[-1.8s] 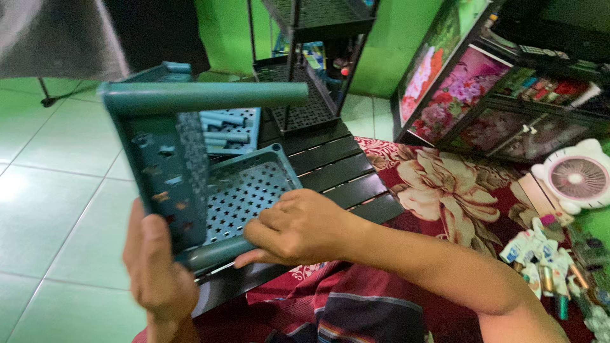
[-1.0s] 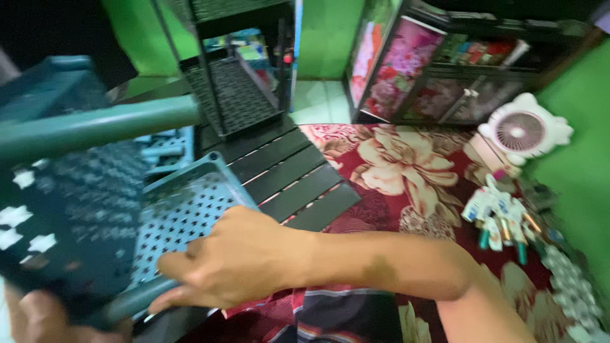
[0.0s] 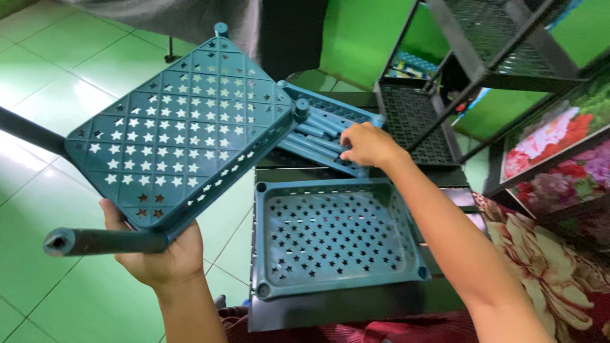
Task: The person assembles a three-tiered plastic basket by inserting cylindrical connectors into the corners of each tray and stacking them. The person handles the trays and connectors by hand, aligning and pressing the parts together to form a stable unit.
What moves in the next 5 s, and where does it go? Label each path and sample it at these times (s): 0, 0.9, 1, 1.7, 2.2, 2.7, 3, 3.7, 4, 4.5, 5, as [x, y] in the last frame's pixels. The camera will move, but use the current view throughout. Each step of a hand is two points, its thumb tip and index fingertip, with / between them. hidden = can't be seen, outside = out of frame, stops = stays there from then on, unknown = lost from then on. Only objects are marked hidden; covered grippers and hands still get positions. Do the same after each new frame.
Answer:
teal star-perforated tray: [181, 138] [205, 148] [208, 154] [160, 127] [110, 166] [139, 155] [156, 128] [200, 134] [199, 139] [153, 142] [126, 145]
teal connector rod: [105, 242] [99, 284] [100, 292] outside outside outside hidden hidden hidden hidden hidden
teal connector rod: [329, 145] [379, 110] [368, 119] [329, 124] [328, 160] [304, 197] [296, 210] [288, 255] [285, 263] [232, 257] [127, 311]
left hand: [102, 204]/[113, 183] [95, 212]/[116, 192] [91, 215]/[116, 193] [253, 200]/[239, 169] [206, 205]/[188, 176] [208, 200]/[197, 171] [206, 195]/[204, 168] [222, 225]/[230, 191] [218, 233]/[230, 200] [143, 218]/[149, 177] [110, 238]/[127, 217]
right hand: [344, 158]/[345, 145] [372, 142]/[355, 126] [362, 148]/[345, 131] [336, 144]/[311, 139] [307, 176]/[308, 157] [288, 221]/[296, 187] [281, 236]/[284, 202] [305, 275]/[298, 244] [296, 286]/[295, 254] [359, 160]/[330, 159] [337, 161]/[334, 155]

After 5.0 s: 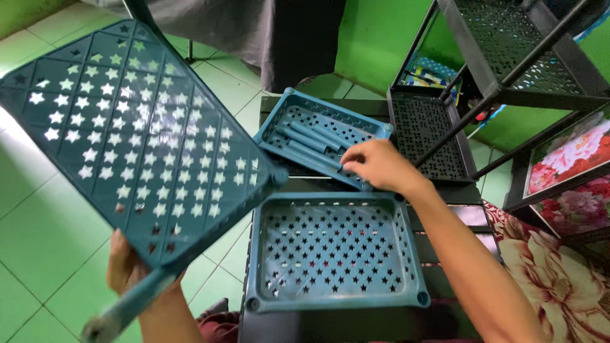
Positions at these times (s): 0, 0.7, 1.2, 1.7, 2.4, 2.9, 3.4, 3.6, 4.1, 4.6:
teal star-perforated tray: [138, 143] [170, 140] [193, 143] [232, 159] [235, 148] [204, 182] [191, 192] [175, 199] [211, 201] [224, 211]
teal connector rod: hidden [39, 57] [33, 24] [122, 30] [202, 14] [170, 30] [196, 55] [206, 65] [233, 90] [249, 110]
teal connector rod: [129, 307] [167, 279] [157, 264] [160, 245] [127, 125] [146, 104] [165, 95] [159, 88] [288, 120] [300, 133]
teal connector rod: [319, 157] [314, 150] [358, 139] [345, 237] [313, 255] [357, 220] [296, 264] [265, 288] [281, 294] [288, 299]
left hand: [118, 233]/[135, 214] [142, 219]/[157, 194] [144, 213]/[160, 181] [159, 212]/[189, 184] [222, 220]/[214, 176] [205, 240]/[206, 193] [172, 236]/[189, 198] [148, 238]/[170, 197] [196, 243]/[222, 215] [202, 251]/[235, 222]
right hand: [347, 168]/[345, 162] [338, 169]/[342, 165] [388, 134]/[388, 130] [313, 194]/[302, 207] [311, 189]/[298, 197] [445, 161]/[418, 198] [372, 198]/[343, 235] [323, 242]/[304, 243] [305, 305]/[313, 277] [308, 319]/[321, 286]

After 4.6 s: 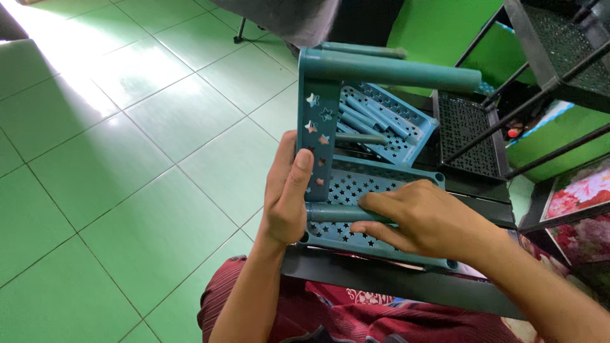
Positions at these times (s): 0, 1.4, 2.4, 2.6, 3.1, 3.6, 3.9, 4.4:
teal star-perforated tray: [319, 129] [367, 123] [406, 161] [404, 163] [406, 167] [369, 125] [375, 112] [412, 200]
teal connector rod: [362, 50] hidden hidden hidden hidden hidden [257, 192] [471, 334]
teal connector rod: [396, 72] [520, 84] hidden hidden hidden hidden hidden [276, 208]
teal connector rod: [348, 213] hidden [496, 238] [490, 239] [488, 245] hidden hidden hidden
left hand: [301, 154]/[321, 143] [386, 224]/[410, 156] [331, 197]/[311, 176] [329, 194]/[312, 173] [326, 195]/[310, 173] [324, 225]/[287, 208] [411, 277]/[372, 249] [307, 246]/[254, 160]
right hand: [359, 236]/[371, 214] [388, 258]/[400, 212] [526, 222]/[474, 223] [513, 226]/[463, 231] [513, 231]/[462, 235] [488, 251]/[449, 216] [455, 161]/[427, 136] [505, 148]/[465, 141]

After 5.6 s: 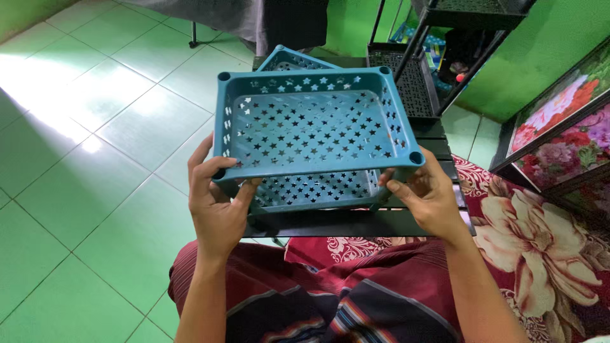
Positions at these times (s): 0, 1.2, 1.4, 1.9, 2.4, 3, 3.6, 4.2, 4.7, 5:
teal star-perforated tray: [315, 124] [315, 81] [317, 77] [317, 84] [315, 89] [311, 96] [302, 119] [292, 123] [295, 119] [300, 121]
teal connector rod: [393, 186] [383, 144] [384, 141] [382, 147] [381, 151] [382, 163] [366, 195] [350, 201] [352, 199] [361, 199]
teal connector rod: [232, 189] [238, 139] [241, 135] [241, 143] [239, 145] [236, 156] [229, 167] [226, 158] [228, 155] [226, 160]
left hand: [258, 176]/[234, 159] [245, 147]/[248, 146] [250, 150]/[246, 143] [249, 157]/[248, 145] [247, 161]/[247, 149] [251, 175]/[232, 163] [376, 205]/[363, 190] [362, 212]/[350, 204] [362, 211]/[352, 200] [371, 213]/[359, 203]
right hand: [389, 185]/[397, 150] [378, 145]/[369, 142] [377, 155]/[377, 145] [377, 162]/[375, 151] [373, 165]/[374, 150] [374, 189]/[372, 163] [378, 205]/[376, 189] [372, 140]/[375, 128] [373, 142]/[375, 133] [377, 139]/[376, 131]

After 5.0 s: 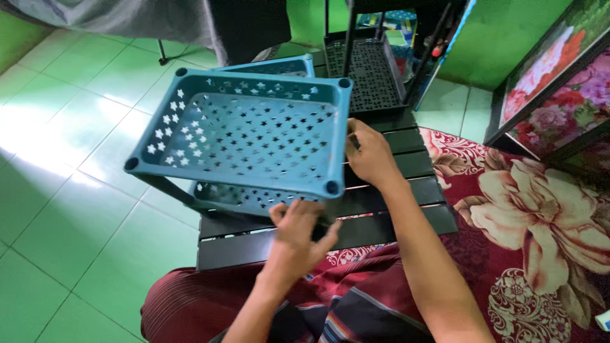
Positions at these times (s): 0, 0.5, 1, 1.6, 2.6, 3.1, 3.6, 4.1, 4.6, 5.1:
teal star-perforated tray: [248, 133] [270, 126] [278, 102] [308, 105] [291, 124] [254, 127] [222, 69] [245, 14] [231, 21] [231, 21]
teal star-perforated tray: [243, 198] [243, 198] [243, 198] [243, 198] [280, 194] [255, 195] [233, 135] [268, 78] [238, 86] [238, 86]
teal star-perforated tray with capped corners: [276, 67] [276, 67] [276, 67] [276, 67] [254, 81] [129, 50] outside [118, 100] [259, 180] [294, 181]
teal connector rod: [329, 210] [366, 188] [344, 171] [377, 172] [380, 183] [346, 182] [306, 121] [303, 67] stops
teal connector rod: [167, 191] [181, 206] [204, 181] [228, 192] [199, 202] [169, 208] [158, 151] [162, 123] [165, 96] [165, 96]
teal connector rod: hidden hidden hidden hidden hidden [135, 27] outside [150, 95] [271, 177] [306, 179]
bunch of teal connector rods: hidden hidden hidden hidden [224, 97] [122, 59] outside [97, 125] [244, 197] [281, 197]
left hand: [338, 227]/[323, 217] [362, 225]/[354, 200] [221, 137]/[206, 114] [231, 123]/[228, 120] [204, 102]/[203, 109] [55, 91]/[59, 102] outside outside/[1, 176] [175, 214]/[184, 219] [231, 214]/[224, 214]
right hand: [341, 139]/[340, 129] [395, 175]/[403, 148] [277, 166]/[274, 154] [272, 139]/[270, 119] [377, 204]/[389, 185] [340, 203]/[351, 182] [304, 145]/[316, 130] [299, 99]/[313, 87] [360, 144]/[344, 150] [351, 170]/[360, 156]

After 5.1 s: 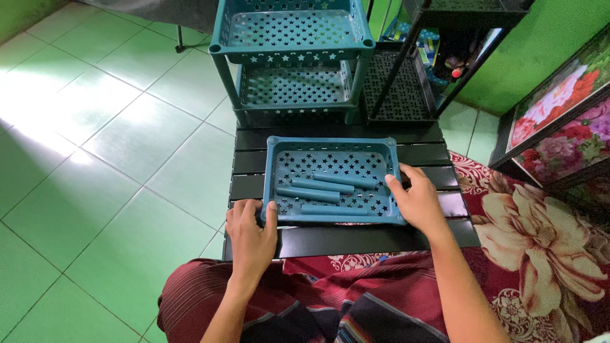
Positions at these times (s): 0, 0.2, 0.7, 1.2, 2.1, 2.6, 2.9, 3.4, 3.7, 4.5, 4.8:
teal star-perforated tray with capped corners: [332, 181] [328, 180] [329, 177] [329, 177] [329, 177] [329, 177] [329, 177] [311, 167] [328, 151] [346, 129] [325, 147]
teal connector rod: [345, 180] [344, 176] [358, 158] [364, 154] [369, 154] [385, 148] [427, 145] [458, 188] [476, 226] [392, 211] [393, 206]
bunch of teal connector rods: [319, 194] [317, 191] [317, 191] [337, 193] [299, 1] [309, 17] stops
left hand: [272, 206]/[264, 205] [272, 205]/[258, 199] [319, 216]/[312, 202] [323, 211]/[335, 178] [274, 39]/outside [312, 13]/outside [388, 198]/[370, 174] [401, 198]/[379, 196] [403, 182]/[378, 175] [355, 178]/[339, 165] [362, 190]/[342, 178]
right hand: [387, 176]/[394, 164] [375, 187]/[373, 170] [371, 175]/[373, 164] [379, 173]/[378, 164] [391, 172]/[384, 169] [405, 167]/[394, 167] [437, 158]/[421, 164] [466, 197]/[472, 184] [483, 223]/[465, 205] [389, 224]/[392, 201] [389, 219]/[392, 195]

